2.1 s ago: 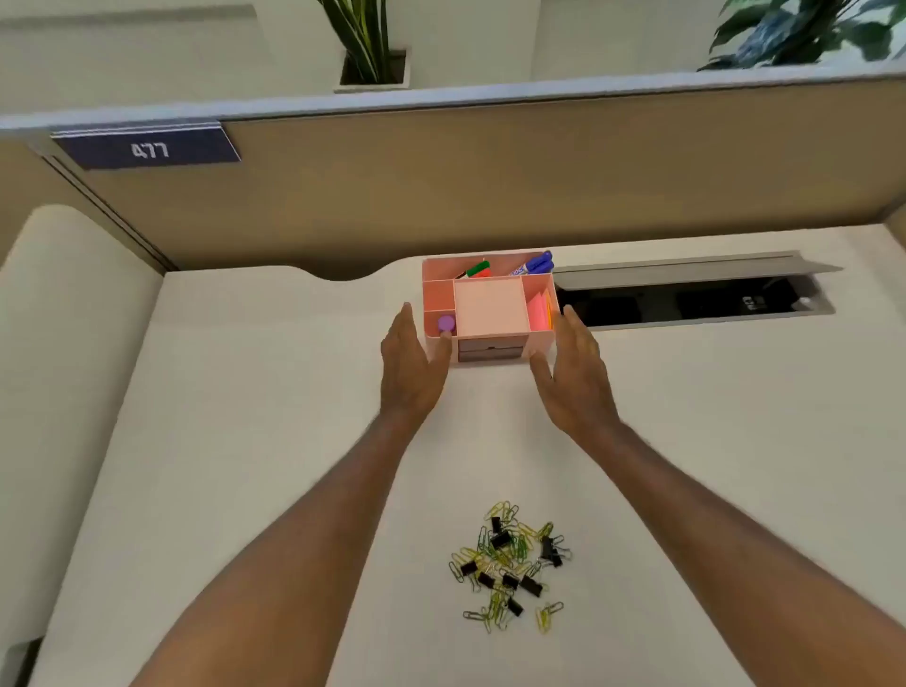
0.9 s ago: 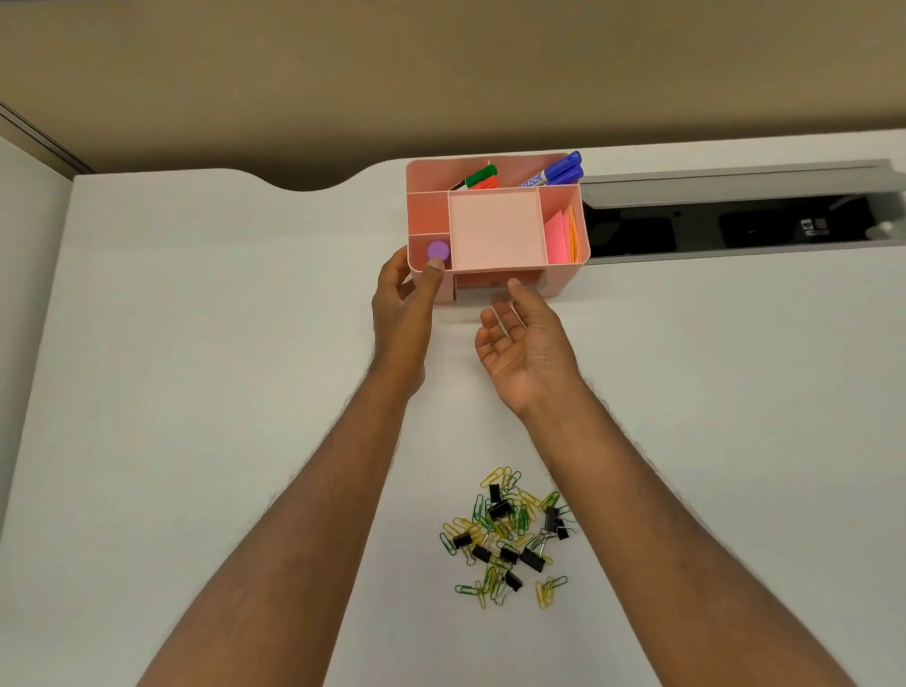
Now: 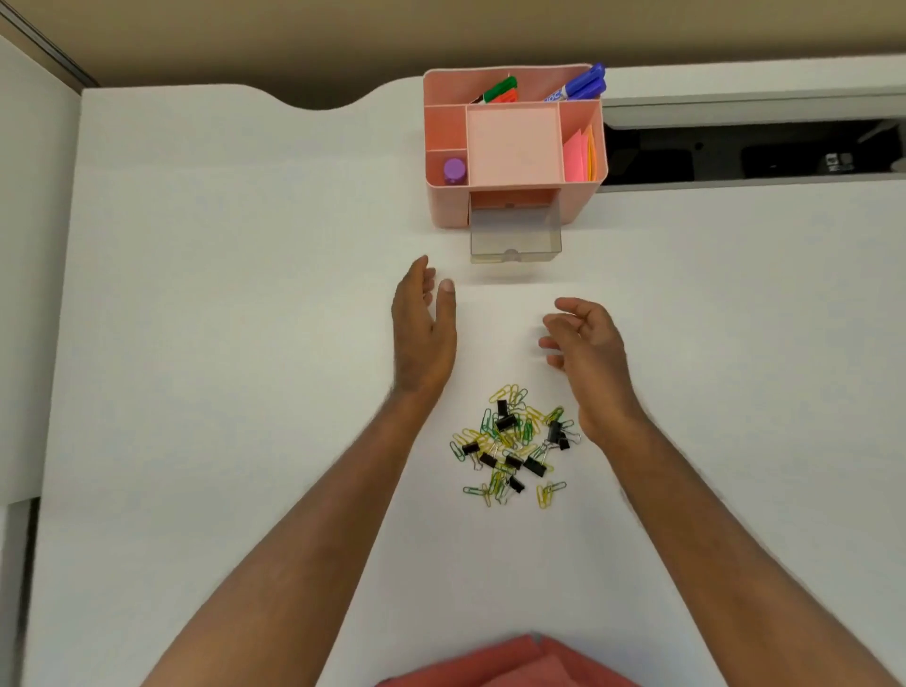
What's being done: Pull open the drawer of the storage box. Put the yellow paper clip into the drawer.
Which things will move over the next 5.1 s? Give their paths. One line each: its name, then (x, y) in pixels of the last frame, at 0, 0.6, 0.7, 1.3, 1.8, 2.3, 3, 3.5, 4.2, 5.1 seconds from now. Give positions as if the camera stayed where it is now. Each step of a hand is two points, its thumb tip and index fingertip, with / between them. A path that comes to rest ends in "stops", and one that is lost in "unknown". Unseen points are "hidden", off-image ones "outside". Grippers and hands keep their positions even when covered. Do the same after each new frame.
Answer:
bunch of paper clips: hidden hidden hidden (536, 430) (543, 426) (537, 235) (523, 242) (523, 242) hidden hidden
bunch of paper clips: hidden hidden hidden (485, 436) (476, 427) (488, 318) (515, 222) (505, 231) hidden hidden
bunch of paper clips: hidden hidden hidden hidden hidden hidden hidden hidden (525, 442) (540, 371)
left hand: (450, 297)/(431, 273) (487, 451)/(476, 418) (495, 455)/(479, 418) (475, 446)/(476, 439) (473, 430)/(481, 422) (486, 322)/(487, 323) (502, 208)/(506, 211) (474, 384)/(477, 371) (500, 445)/(492, 415) (456, 418)/(477, 412)
right hand: (552, 326)/(555, 311) (512, 456)/(536, 427) (511, 451)/(533, 429) (544, 436)/(529, 430) (547, 417)/(542, 409) (550, 231)/(532, 225) (572, 242)/(556, 234) (547, 412)/(546, 396) (513, 450)/(522, 433) (541, 384)/(539, 372)

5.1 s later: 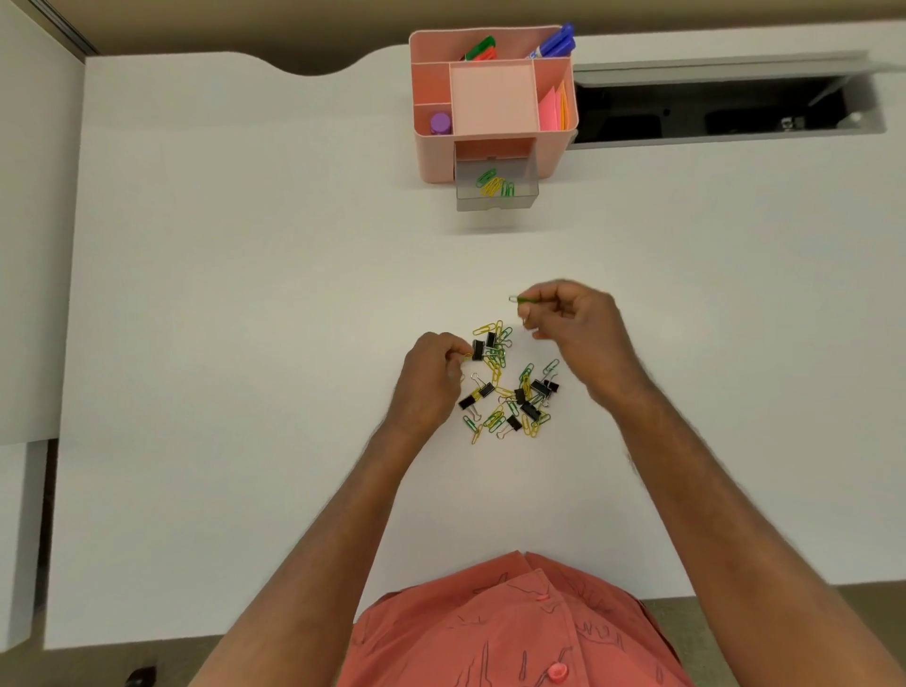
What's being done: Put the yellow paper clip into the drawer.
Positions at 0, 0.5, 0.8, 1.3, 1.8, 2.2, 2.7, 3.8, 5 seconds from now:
bunch of paper clips: (522, 300) (500, 176) hidden hidden hidden hidden hidden hidden hidden
bunch of paper clips: hidden hidden hidden hidden (516, 351) (532, 368) (533, 380) (527, 363) hidden
left hand: (448, 356)/(467, 351) (463, 202)/(471, 202) (482, 156)/(488, 160) (486, 319)/(486, 303) (492, 399)/(462, 363) (499, 374)/(481, 354) (511, 372)/(487, 352) (472, 362)/(484, 361) (467, 167)/(488, 164)
right hand: (523, 312)/(521, 301) (509, 167)/(501, 171) (536, 158)/(523, 151) (508, 357)/(509, 310) (512, 358)/(512, 348) (535, 372)/(534, 366) (516, 395)/(535, 367) (535, 374)/(531, 363) (542, 161)/(520, 155)

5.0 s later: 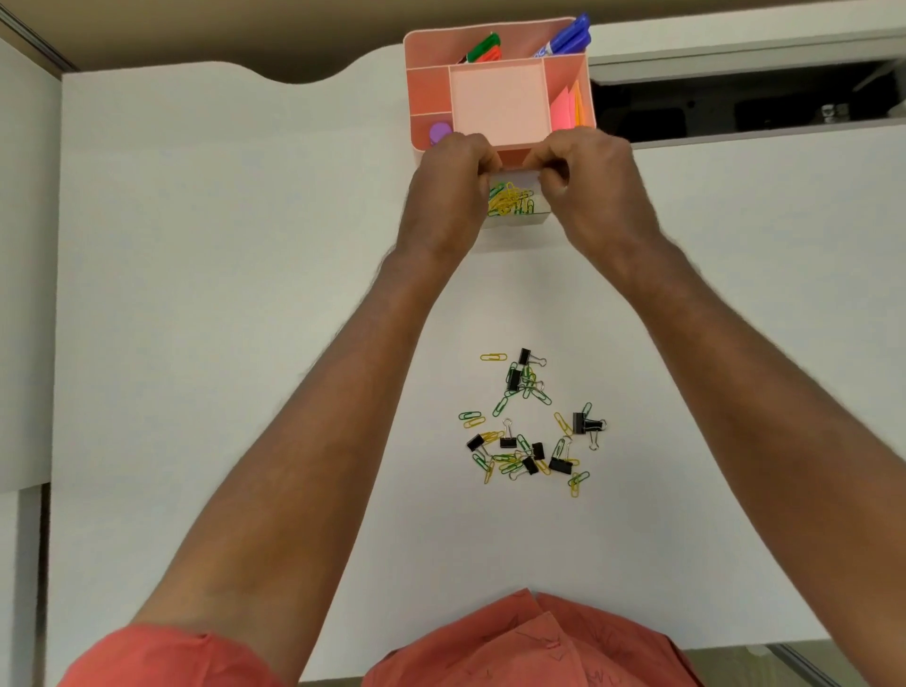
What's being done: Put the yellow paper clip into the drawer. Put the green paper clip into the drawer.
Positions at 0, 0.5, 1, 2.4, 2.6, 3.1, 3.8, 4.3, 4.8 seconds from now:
black binder clip: (525, 357) (525, 357) (568, 366) stops
bunch of green paper clips: hidden hidden hidden (547, 398) (547, 399) (551, 343) (527, 203) hidden hidden
left hand: (470, 181)/(494, 176) (481, 359)/(490, 335) (479, 384)/(484, 381) (486, 409)/(488, 412) (488, 406)/(492, 410) (489, 361)/(488, 366) (489, 182)/(495, 178) (488, 378)/(483, 365) (490, 439)/(479, 422)
right hand: (555, 171)/(530, 165) (553, 375)/(516, 346) (576, 374)/(558, 362) (551, 403)/(550, 396) (557, 407)/(549, 399) (555, 336)/(553, 329) (548, 174)/(536, 165) (571, 406)/(558, 386) (541, 444)/(551, 410)

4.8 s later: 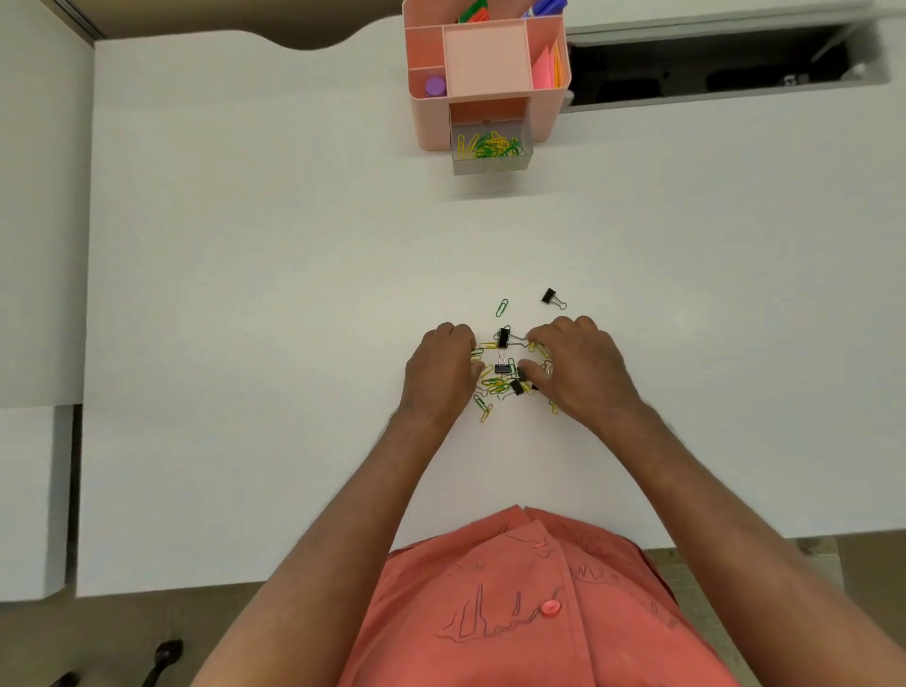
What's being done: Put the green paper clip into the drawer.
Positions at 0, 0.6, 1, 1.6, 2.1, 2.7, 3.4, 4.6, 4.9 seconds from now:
bunch of paper clips: hidden (513, 369) (529, 358) (530, 270) (525, 115) hidden hidden hidden hidden
bunch of paper clips: hidden hidden (480, 360) (480, 262) hidden hidden hidden hidden hidden
left hand: (479, 360)/(470, 346) (472, 366)/(471, 357) (473, 363)/(478, 364) (474, 270)/(478, 265) (466, 116)/(483, 115) (488, 264)/(485, 247) (473, 313)/(481, 318) (473, 335)/(474, 333) (466, 350)/(471, 333)
right hand: (524, 363)/(534, 337) (509, 375)/(515, 359) (527, 361)/(524, 356) (525, 283)/(531, 267) (524, 129)/(510, 122) (546, 148)/(523, 144) (584, 338)/(559, 333) (569, 342)/(554, 335) (570, 336)/(564, 333)

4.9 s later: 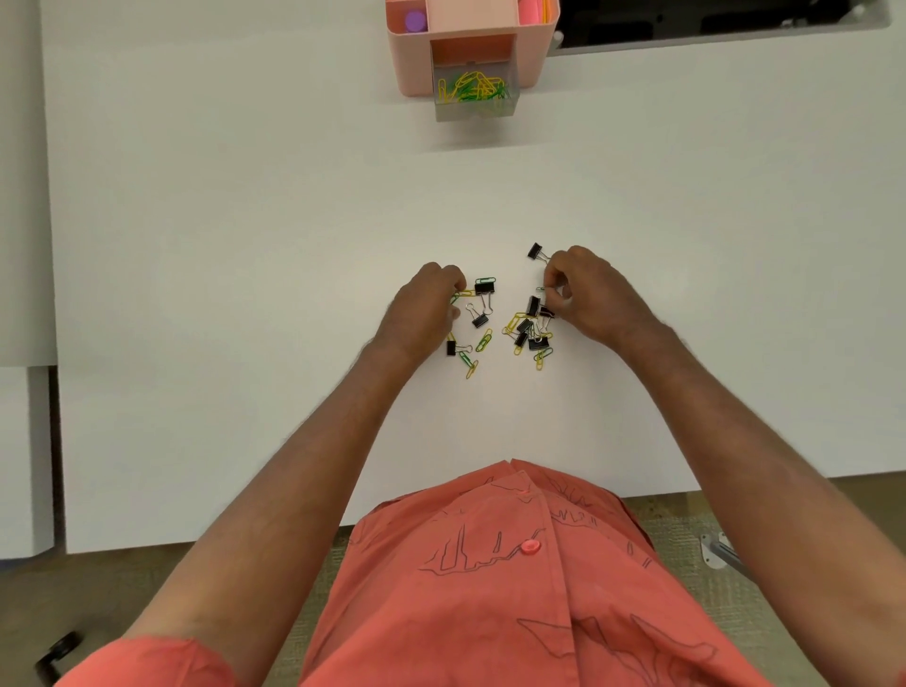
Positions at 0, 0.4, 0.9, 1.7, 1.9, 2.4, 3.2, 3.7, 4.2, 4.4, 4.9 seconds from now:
black binder clip: (484, 288) (484, 288) (484, 288) (484, 288) (484, 288) (484, 288) (484, 288) (484, 288) (484, 288) (494, 314) (474, 270)
black binder clip: (480, 320) (480, 320) (480, 320) (480, 320) (480, 320) (480, 320) (480, 320) (480, 320) (480, 320) (482, 325) (459, 269)
black binder clip: (534, 306) (534, 306) (534, 306) (534, 306) (534, 306) (534, 306) (534, 306) (534, 306) (534, 306) (553, 307) (535, 291)
black binder clip: (538, 343) (538, 343) (538, 343) (538, 343) (538, 343) (538, 343) (538, 343) (538, 343) (538, 343) (543, 344) (541, 286)
black binder clip: hidden hidden hidden hidden hidden (535, 327) (535, 327) (535, 327) (535, 327) (534, 330) (531, 296)
bunch of paper clips: (463, 295) (470, 301) (467, 296) (487, 263) (493, 273) (493, 274) (473, 258) (474, 65) hidden hidden hidden
bunch of paper clips: (512, 323) (512, 323) (510, 310) (508, 307) (513, 304) (547, 270) (482, 73) hidden hidden hidden hidden
left hand: (451, 306)/(457, 290) (452, 301)/(454, 300) (448, 300)/(453, 305) (467, 270)/(474, 268) (474, 271)/(478, 272) (468, 276)/(471, 277) (464, 260)/(466, 258) (442, 66)/(454, 66) (482, 283)/(482, 263) (484, 339)/(492, 304) (463, 279)/(465, 270)
right hand: (556, 291)/(550, 287) (518, 314)/(524, 309) (522, 316)/(525, 313) (513, 308)/(514, 304) (516, 308)/(522, 304) (551, 266)/(549, 251) (504, 59)/(485, 68) (548, 211)/(530, 210) (555, 313)/(547, 278) (546, 356)/(527, 312) (532, 309)/(528, 283)

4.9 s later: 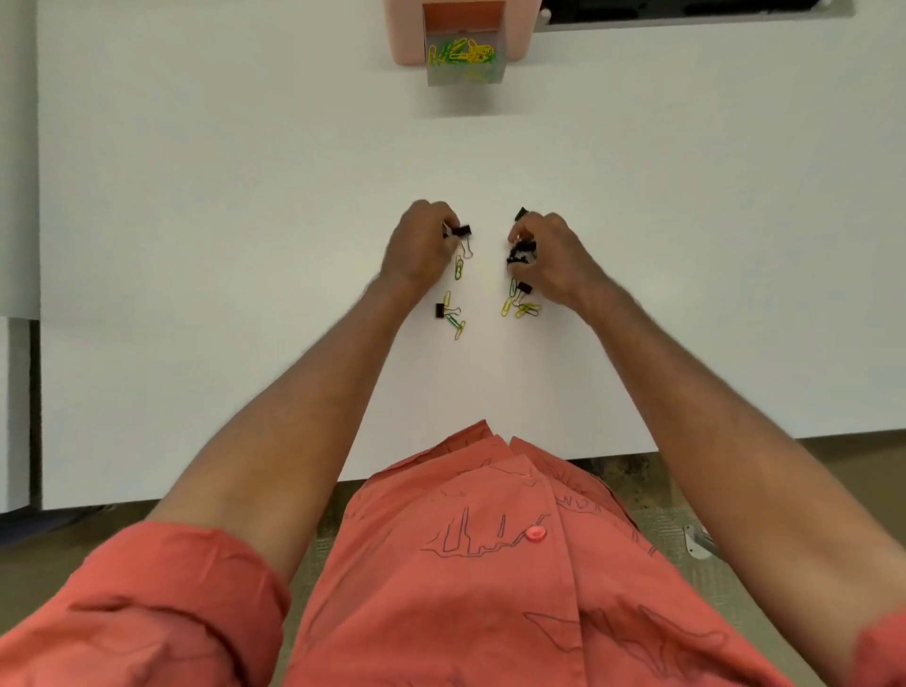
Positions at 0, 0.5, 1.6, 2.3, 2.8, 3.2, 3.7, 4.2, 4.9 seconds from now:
black binder clip: (440, 310) hidden hidden hidden hidden hidden (428, 250) (421, 47) (441, 49)
black binder clip: (521, 251) (488, 232) stops
black binder clip: (527, 248) (524, 228) stops
black binder clip: (517, 258) (525, 241) stops
black binder clip: (525, 288) (524, 288) (530, 264) (545, 266) stops
bunch of paper clips: (524, 307) (524, 307) (524, 307) (513, 310) (508, 313) (533, 287) (499, 10) (469, 29) hidden
bunch of paper clips: (456, 324) (456, 324) (462, 302) hidden hidden hidden (442, 250) (438, 49) hidden
left hand: (450, 239)/(453, 231) (463, 296)/(447, 267) (465, 312)/(465, 297) (463, 334)/(466, 327) (452, 334)/(463, 326) (456, 325)/(468, 319) (443, 248)/(449, 239) (440, 56)/(447, 37) (415, 155)/(426, 141)
right hand: (517, 268)/(514, 243) (521, 314)/(523, 278) (535, 271)/(523, 253) (514, 330)/(512, 293) (519, 317)/(509, 315) (535, 301)/(521, 296) (492, 29)/(473, 17) (516, 52)/(498, 41) (530, 247)/(519, 237)

